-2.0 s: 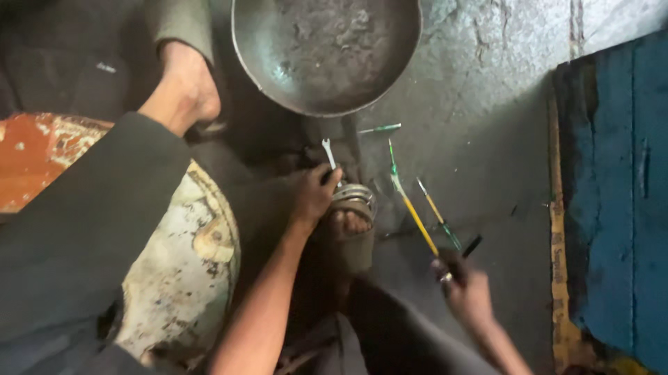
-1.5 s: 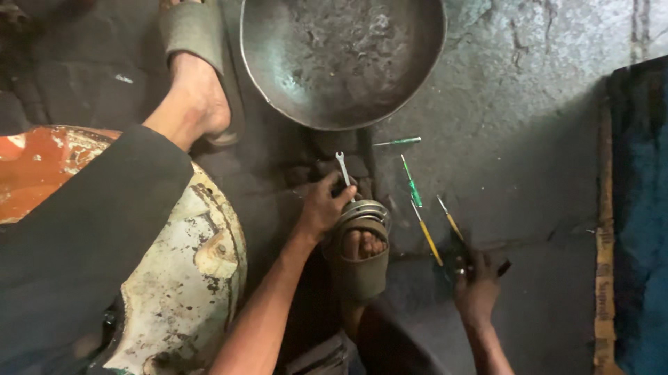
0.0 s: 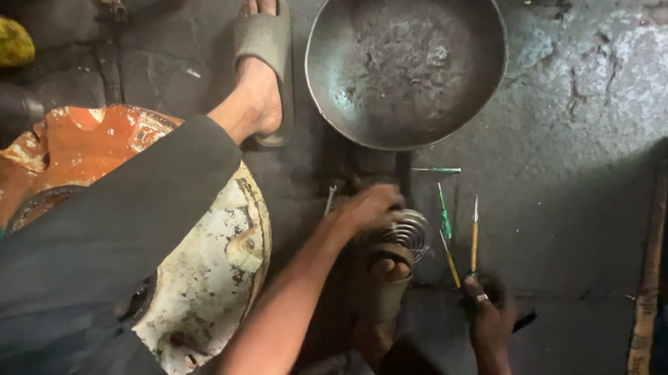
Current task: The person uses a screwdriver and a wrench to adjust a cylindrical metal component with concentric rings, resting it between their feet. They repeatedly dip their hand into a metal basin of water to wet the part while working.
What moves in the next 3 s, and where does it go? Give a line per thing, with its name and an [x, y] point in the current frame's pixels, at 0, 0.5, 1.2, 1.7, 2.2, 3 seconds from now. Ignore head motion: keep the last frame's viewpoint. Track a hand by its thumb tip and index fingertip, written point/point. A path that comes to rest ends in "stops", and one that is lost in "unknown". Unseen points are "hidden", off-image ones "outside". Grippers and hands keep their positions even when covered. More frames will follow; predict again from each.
round metal component with concentric rings: [403, 233] [411, 230] [370, 227] [375, 223] [394, 226] [386, 233]
yellow-shaft screwdriver with green handle: [474, 262] [487, 252] [515, 289] [493, 267] [505, 281] [429, 286]
left hand: [405, 218]/[403, 206] [385, 234]/[384, 219] [405, 228]/[403, 200] [385, 217]/[380, 204] [398, 215]/[393, 205] [379, 212]/[393, 211]
right hand: [471, 281]/[473, 280] [460, 253]/[462, 265] [478, 289]/[477, 304] [459, 274]/[460, 286] [468, 282]/[463, 298] [438, 320]/[446, 298]

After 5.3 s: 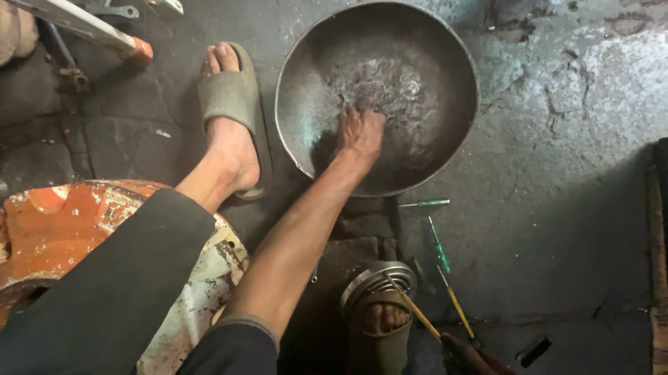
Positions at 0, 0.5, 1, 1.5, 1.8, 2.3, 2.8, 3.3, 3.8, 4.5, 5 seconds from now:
round metal component with concentric rings: [378, 284] [378, 284] [379, 283] [381, 282] [385, 283] [387, 284] stops
yellow-shaft screwdriver with green handle: [432, 329] [435, 333] [441, 328] [448, 326] [453, 334] [459, 329] [482, 332] [469, 336] [460, 334] [468, 337] [472, 337]
left hand: [372, 127]/[375, 121] [377, 231]/[381, 215] [378, 265]/[381, 249] [384, 266]/[384, 252] [387, 268]/[389, 257] [390, 268]/[397, 263] stops
right hand: [452, 373]/[443, 341] outside/[446, 337] [466, 370]/[456, 331] outside/[460, 332] [478, 351]/[470, 348] [486, 348]/[486, 347] [514, 372]/[509, 347] outside/[496, 350] outside/[488, 351] [502, 355]/[499, 370] [502, 359]/outside

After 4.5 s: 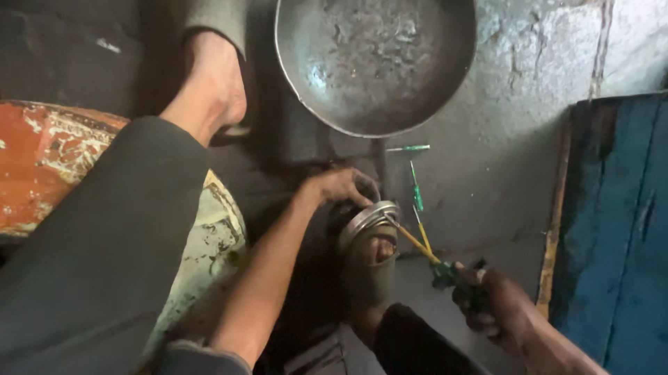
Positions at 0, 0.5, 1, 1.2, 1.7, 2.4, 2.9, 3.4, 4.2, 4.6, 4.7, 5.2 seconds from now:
round metal component with concentric rings: [368, 222] [367, 222] [366, 222] [365, 222] [365, 222] [365, 222] [366, 221] [379, 216] [373, 207] [374, 205] [373, 203] [370, 208]
yellow-shaft screwdriver with green handle: [433, 259] [435, 260] [429, 259] [431, 254] [430, 250] [429, 253] [428, 254] [421, 249] [427, 250] [417, 237] stops
left hand: [369, 209]/[375, 202] [367, 208]/[373, 204] [366, 207]/[372, 203] [367, 208]/[372, 204] [367, 208]/[373, 204] [366, 207]/[371, 204] [368, 202]/[372, 198] [370, 214]/[370, 194] [366, 203]/[364, 188] [374, 208]/[379, 193] [376, 208]/[377, 198] [373, 213]/[376, 206]
right hand: [461, 270]/[456, 282] [460, 273]/[456, 286] [455, 279]/[451, 264] [454, 290]/[449, 254] [453, 286]/[453, 259] [455, 289]/[446, 251] [441, 289]/[436, 248] [439, 282]/[431, 248] [433, 269]/[432, 237] [441, 275]/[419, 234] [439, 276]/[419, 235] [436, 267]/[415, 232]

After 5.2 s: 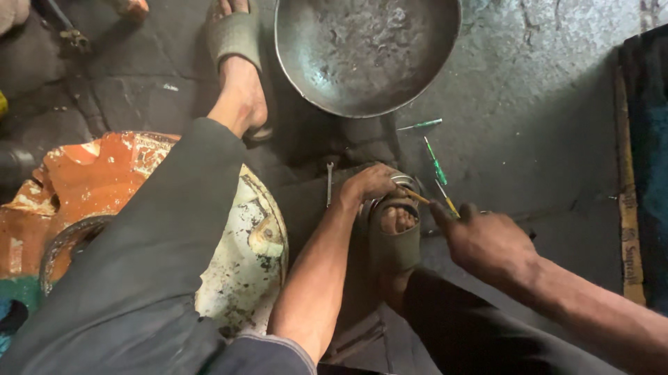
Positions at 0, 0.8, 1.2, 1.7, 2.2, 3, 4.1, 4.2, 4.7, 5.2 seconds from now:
yellow-shaft screwdriver with green handle: [434, 205] [439, 206] [437, 222] [432, 232] [429, 233] [429, 231] [434, 227] [438, 226] [435, 229] [425, 225]
left hand: [403, 194]/[406, 188] [403, 194]/[408, 178] [359, 59]/[361, 44] [355, 44]/[359, 37] [364, 54]/[377, 37] [370, 71]/[376, 71] [376, 71]/[382, 62] [378, 75]/[379, 62] [355, 174]/[355, 169] [363, 182]/[366, 175]
right hand: [456, 229]/[433, 200] [450, 214]/[446, 207] [457, 235]/[452, 222] [451, 247]/[444, 232] [450, 255]/[442, 237] [450, 250]/[441, 228] [451, 253]/[446, 226] [454, 250]/[448, 223] [468, 261]/[451, 231] [450, 259]/[436, 226]

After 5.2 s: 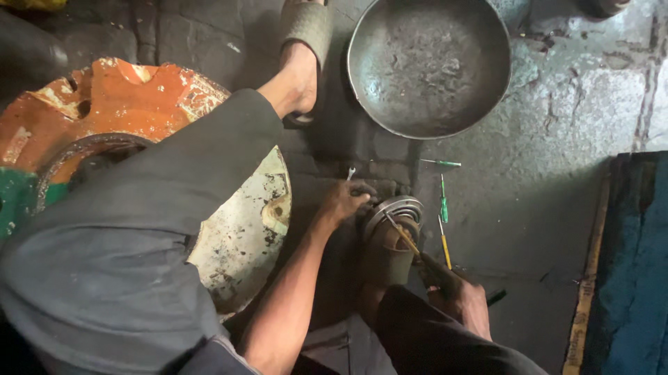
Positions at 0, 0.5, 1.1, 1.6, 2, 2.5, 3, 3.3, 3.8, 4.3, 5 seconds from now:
yellow-shaft screwdriver with green handle: [417, 252] [417, 252] [418, 249] [416, 248] [417, 248] [417, 249] [417, 249] [419, 244] [427, 244] [430, 251] [430, 242]
left hand: [368, 197]/[372, 192] [375, 197]/[376, 196] [379, 200]/[381, 193] [384, 198]/[388, 195] [388, 198]/[388, 195] [380, 203]/[385, 197] [379, 203]/[384, 197] [376, 204]/[380, 200] [379, 207]/[380, 197] [381, 209]/[385, 201] [402, 214]/[388, 197]
right hand: [431, 289]/[428, 255] [427, 285]/[425, 259] [434, 290]/[420, 252] [434, 291]/[423, 254] [437, 293]/[426, 251] [439, 288]/[424, 254] [431, 291]/[423, 254] [435, 287]/[424, 248] [441, 275]/[436, 240] [452, 266]/[442, 260] [446, 277]/[435, 245]

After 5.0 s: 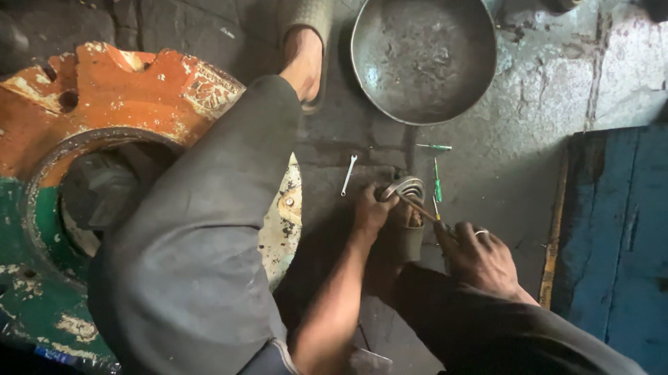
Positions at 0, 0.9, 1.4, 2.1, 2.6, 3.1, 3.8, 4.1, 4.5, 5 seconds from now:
yellow-shaft screwdriver with green handle: [435, 221] [436, 219] [441, 211] [444, 215] [450, 206] [448, 208] [442, 217] [446, 208] [440, 218] [444, 213]
left hand: [398, 197]/[381, 183] [393, 194]/[382, 185] [394, 192]/[385, 184] [393, 191]/[386, 180] [397, 185]/[389, 173] [396, 185]/[387, 173] [396, 183]/[384, 171] [391, 187]/[382, 177] [391, 187]/[384, 174] [378, 182]/[371, 172]
right hand: [452, 251]/[441, 223] [453, 238]/[452, 225] [474, 235]/[472, 211] [464, 227]/[474, 212] [482, 226]/[481, 213] [472, 215]/[483, 219] [458, 232]/[454, 228] [469, 242]/[463, 215] [455, 237]/[459, 210] [462, 220]/[456, 218]

